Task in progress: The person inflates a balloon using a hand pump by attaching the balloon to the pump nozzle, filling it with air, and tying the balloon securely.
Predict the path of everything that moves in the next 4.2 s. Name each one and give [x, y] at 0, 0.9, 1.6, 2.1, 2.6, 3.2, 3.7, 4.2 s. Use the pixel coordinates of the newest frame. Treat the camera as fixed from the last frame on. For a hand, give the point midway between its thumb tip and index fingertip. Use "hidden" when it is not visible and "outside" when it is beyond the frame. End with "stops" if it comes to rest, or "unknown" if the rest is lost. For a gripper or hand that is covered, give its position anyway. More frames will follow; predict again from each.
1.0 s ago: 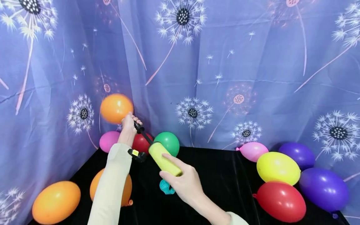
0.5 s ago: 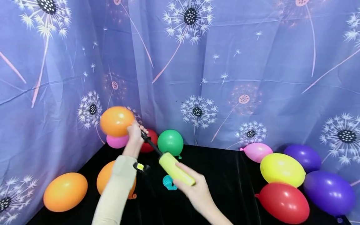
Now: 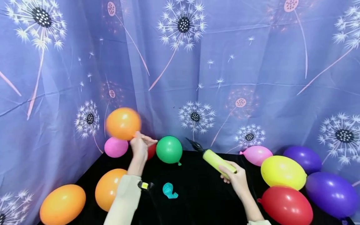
orange balloon: [123, 124] [174, 131] [177, 131] [178, 130] [181, 131] [169, 128] [203, 137] [217, 166]
yellow-green hand pump: [215, 161] [217, 168] [209, 177] stops
left hand: [145, 134] [190, 134] [203, 138] [205, 139] [206, 143] [189, 145] [202, 164] [207, 156]
right hand: [221, 165] [221, 155] [198, 150] [202, 152] [199, 153] [214, 153] [205, 156] [207, 144]

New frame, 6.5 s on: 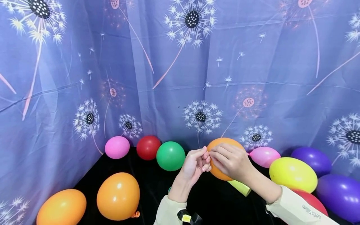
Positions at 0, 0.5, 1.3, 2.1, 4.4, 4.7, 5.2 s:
orange balloon: [224, 160] [223, 164] [227, 159] [218, 167] [214, 151] [209, 166] [208, 172]
left hand: [207, 153] [206, 153] [206, 151] [211, 154] [223, 153] [219, 156] [217, 156]
right hand: [212, 155] [214, 152] [213, 150] [213, 153] [223, 151] [223, 152] [241, 146]

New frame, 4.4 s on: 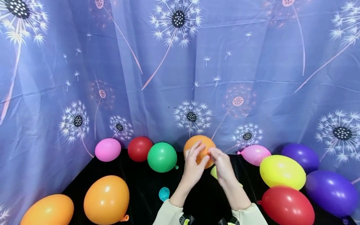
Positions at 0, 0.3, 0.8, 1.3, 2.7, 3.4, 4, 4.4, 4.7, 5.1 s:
orange balloon: [200, 151] [189, 163] [185, 172] [195, 178] [172, 170] [181, 169] [193, 172] stops
yellow-green hand pump: [217, 173] [217, 173] [217, 173] [217, 173] [217, 173] [223, 177] [233, 172] stops
left hand: [211, 153] [208, 156] [206, 156] [211, 157] [173, 148] [174, 152] [179, 155] [184, 169] [177, 187] [171, 200]
right hand: [212, 150] [211, 151] [229, 145] [209, 152] [227, 167] [230, 169] [235, 164] stops

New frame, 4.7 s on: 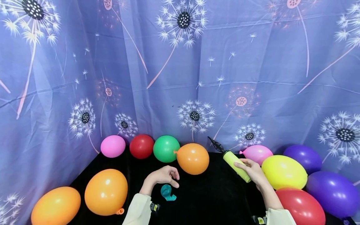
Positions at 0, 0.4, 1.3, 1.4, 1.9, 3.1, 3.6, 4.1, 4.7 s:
yellow-green hand pump: [234, 163] [234, 164] [230, 161] [228, 162] [222, 169] [222, 171] [222, 172] [221, 169] [203, 170]
teal balloon: [168, 193] [169, 194] [170, 164] [170, 163] [172, 157] [177, 159] [175, 163] [173, 151] [163, 142]
left hand: [180, 184] [173, 196] [175, 158] [175, 156] [176, 152] [184, 160] [184, 162] [181, 148] [176, 137]
right hand: [239, 161] [238, 162] [234, 160] [232, 161] [226, 167] [225, 169] [225, 169] [225, 166] [207, 168]

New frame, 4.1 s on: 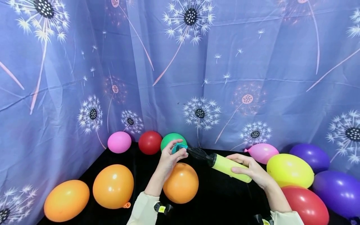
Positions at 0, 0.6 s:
yellow-green hand pump: [227, 166] [209, 168]
teal balloon: [179, 148] [169, 139]
left hand: [187, 145] [181, 134]
right hand: [231, 164] [212, 165]

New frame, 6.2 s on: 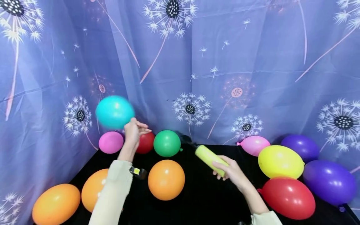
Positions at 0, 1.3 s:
yellow-green hand pump: [209, 158] [224, 167]
right hand: [212, 160] [196, 148]

